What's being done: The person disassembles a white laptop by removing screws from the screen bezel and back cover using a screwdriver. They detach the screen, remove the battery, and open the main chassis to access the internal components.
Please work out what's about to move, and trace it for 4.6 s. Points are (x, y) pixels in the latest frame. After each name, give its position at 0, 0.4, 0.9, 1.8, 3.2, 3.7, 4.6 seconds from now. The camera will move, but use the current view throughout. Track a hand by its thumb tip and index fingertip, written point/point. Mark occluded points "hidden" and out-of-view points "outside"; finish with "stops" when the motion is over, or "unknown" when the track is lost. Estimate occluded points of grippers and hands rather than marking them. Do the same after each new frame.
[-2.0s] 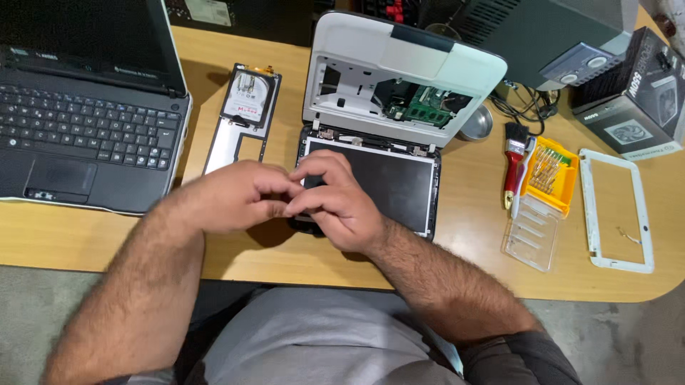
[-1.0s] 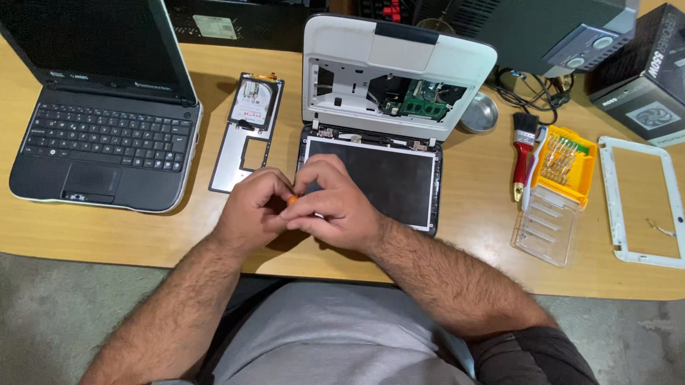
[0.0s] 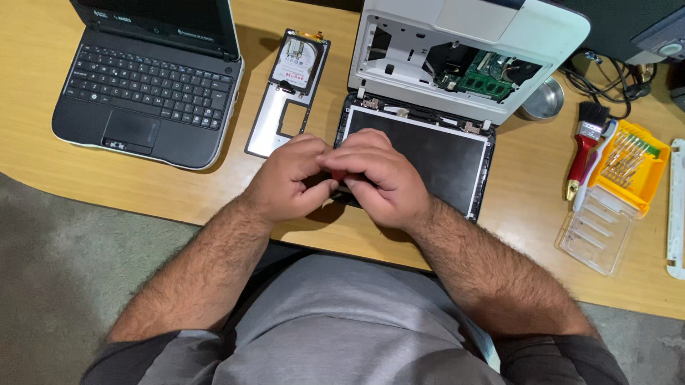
red and orange screwdriver: (339, 174) (342, 170) (356, 165) hidden (672, 232) (666, 228) (518, 221)
left hand: (338, 179)/(337, 176) (337, 176)/(328, 168) (331, 184)/(334, 167) (366, 163)/(365, 161) (390, 145)/(392, 141) (382, 139)/(384, 131) (385, 162)/(395, 132)
right hand: (340, 175)/(325, 162) (340, 178)/(329, 152) (370, 162)/(353, 147) (382, 160)/(374, 158) (655, 224)/(645, 220) (644, 216)/(644, 212) (534, 217)/(523, 213)

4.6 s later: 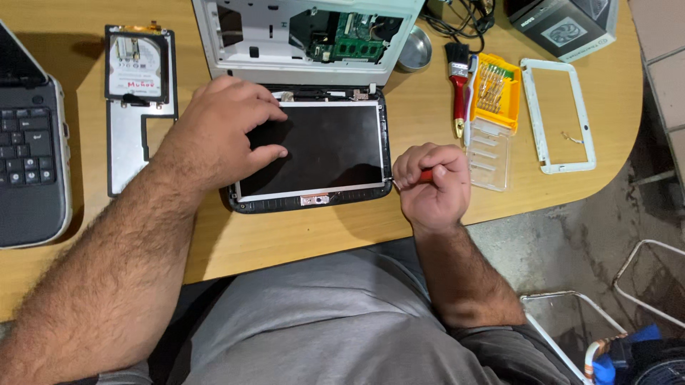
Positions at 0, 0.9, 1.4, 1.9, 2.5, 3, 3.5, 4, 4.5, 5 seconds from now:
red and orange screwdriver: (424, 176) (415, 176) (414, 175) (417, 171) (410, 180) (402, 180) (404, 179) (403, 179) (407, 176) (416, 173)
left hand: (284, 154)/(284, 119) (285, 156)/(284, 118) (312, 164)/(313, 126) (413, 174)/(426, 167) (412, 193)/(415, 175) (409, 192)/(401, 175) (407, 189)/(416, 151) (402, 186)/(417, 140) (405, 186)/(414, 139) (375, 182)/(375, 170)
right hand: (436, 169)/(426, 167) (429, 171)/(414, 169) (437, 165)/(431, 165) (427, 164)/(434, 166) (410, 181)/(409, 163) (401, 186)/(406, 179) (402, 185)/(410, 172) (396, 186)/(406, 170) (397, 179)/(408, 156) (422, 174)/(425, 154)

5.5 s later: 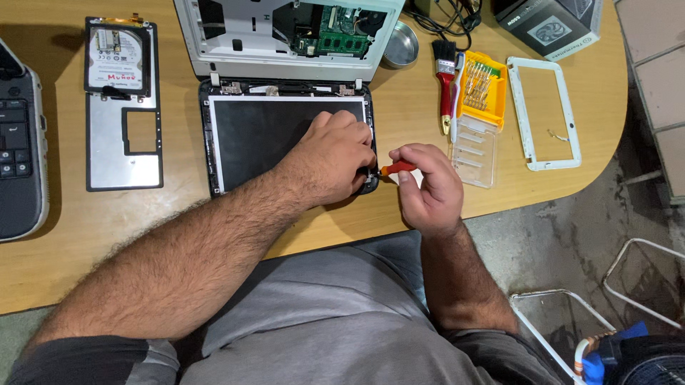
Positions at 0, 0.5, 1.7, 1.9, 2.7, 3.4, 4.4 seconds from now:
red and orange screwdriver: (397, 168) (405, 168) (514, 138) (507, 135) hidden hidden (389, 179)
left hand: (364, 177)/(362, 167) (374, 183)/(367, 171) (386, 170)/(381, 165) (323, 144)/(321, 135) (284, 200)/(303, 113) (280, 205)/(298, 102) (288, 202)/(306, 99)
right hand: (401, 168)/(401, 150) (415, 168)/(418, 150) (498, 133)/(500, 131) (491, 136)/(493, 128) (377, 180)/(377, 175) (376, 178)/(370, 168) (367, 188)/(365, 154)

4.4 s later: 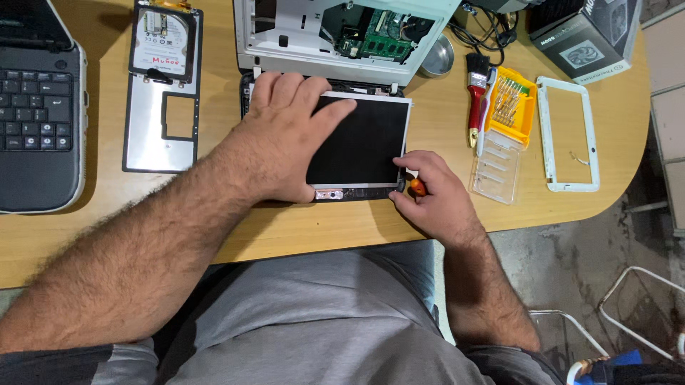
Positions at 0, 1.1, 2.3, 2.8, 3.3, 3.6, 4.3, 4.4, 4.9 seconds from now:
red and orange screwdriver: (416, 187) (439, 174) hidden (445, 194) (490, 218) (625, 243) (614, 205) (610, 208) hidden
LCD screen panel: (332, 139) (338, 157) (369, 101) (381, 97) (468, 108) outside (607, 134) (601, 136) (582, 140)
thin silver display cable: hidden hidden (354, 148) (355, 140) (364, 133) (376, 141) (373, 142) (371, 142) (353, 147)
left hand: (314, 200)/(346, 101) (307, 108)/(327, 60) (333, 103)/(333, 99) (327, 108)/(323, 107) (302, 107)/(318, 94) (319, 106)/(322, 99) (320, 115)/(322, 108) (320, 120)/(320, 110) (316, 130)/(316, 112)
right hand: (393, 193)/(394, 160) (416, 172)/(410, 159) (444, 148)/(439, 145) (458, 156)/(452, 159) (524, 187)/(511, 188) outside (632, 172)/(633, 167) (619, 174)/(622, 175) (625, 166)/(625, 161)

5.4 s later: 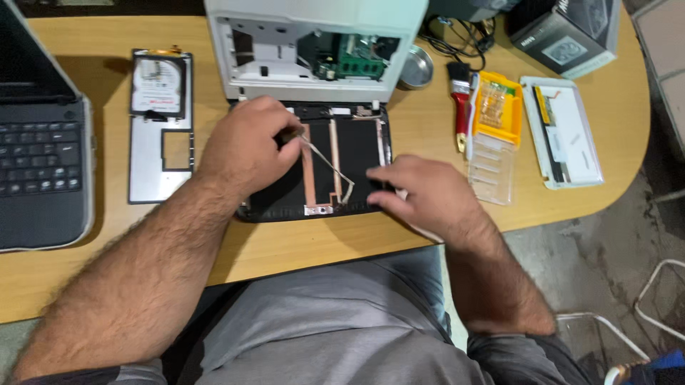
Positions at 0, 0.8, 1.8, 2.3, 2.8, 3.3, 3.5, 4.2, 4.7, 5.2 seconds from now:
red and orange screwdriver: hidden hidden (396, 253) (420, 247) (444, 235) (411, 227) (409, 227) (440, 199) (422, 196) (432, 186)
white and dark grey laptop: (312, 104) (315, 108) (320, 126) (363, 181) (347, 191) (323, 180) (315, 176) (322, 175) (328, 179) (339, 183)
thin silver display cable: (326, 161) (353, 165) (353, 165) hidden hidden hidden hidden hidden hidden hidden
left hand: (299, 141)/(298, 129) (225, 52)/(221, 35) (227, 108)/(233, 46) (261, 201)/(335, 197) (269, 234)/(316, 232) (283, 137)/(272, 99) (276, 124)/(268, 109) (265, 109)/(260, 99) (181, 83)/(262, 110) (203, 96)/(265, 117)
right hand: (368, 196)/(368, 175) (388, 207)/(391, 197) (365, 264)/(360, 229) (391, 261)/(394, 242) (412, 244)/(426, 197) (384, 242)/(398, 189) (383, 240)/(395, 190) (423, 195)/(442, 192) (395, 198)/(419, 187) (400, 188)/(428, 171)

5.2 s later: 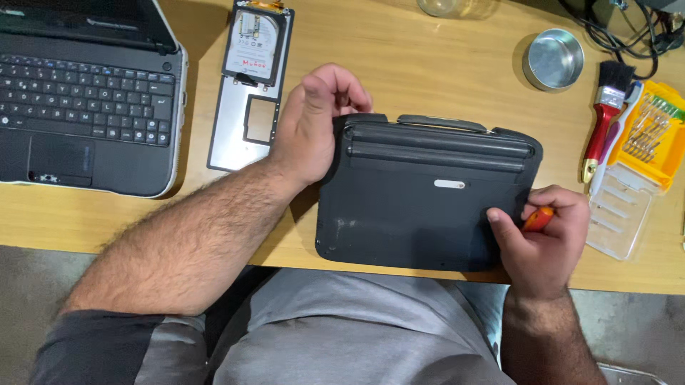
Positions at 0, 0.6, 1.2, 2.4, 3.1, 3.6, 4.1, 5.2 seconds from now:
red and orange screwdriver: (537, 219) (540, 223) (537, 206) (481, 153) (494, 156) (502, 149) hidden hidden
white and dark grey laptop: (426, 195) (422, 191) (412, 202) (396, 197) (401, 196) (400, 197) (390, 199) (391, 198)
left hand: (305, 82)/(363, 105) (320, 79)/(357, 95) (365, 103)/(350, 103) (379, 190)/(383, 119) (371, 176)/(384, 124) (370, 162)/(382, 130) (379, 175)/(390, 131) (405, 174)/(405, 137)
right hand: (493, 209)/(537, 200) (505, 211)/(540, 206) (480, 198)/(538, 193) (435, 166)/(448, 114) (468, 161)/(466, 123) (485, 134)/(479, 121) (428, 171)/(477, 107) (433, 167)/(471, 106)

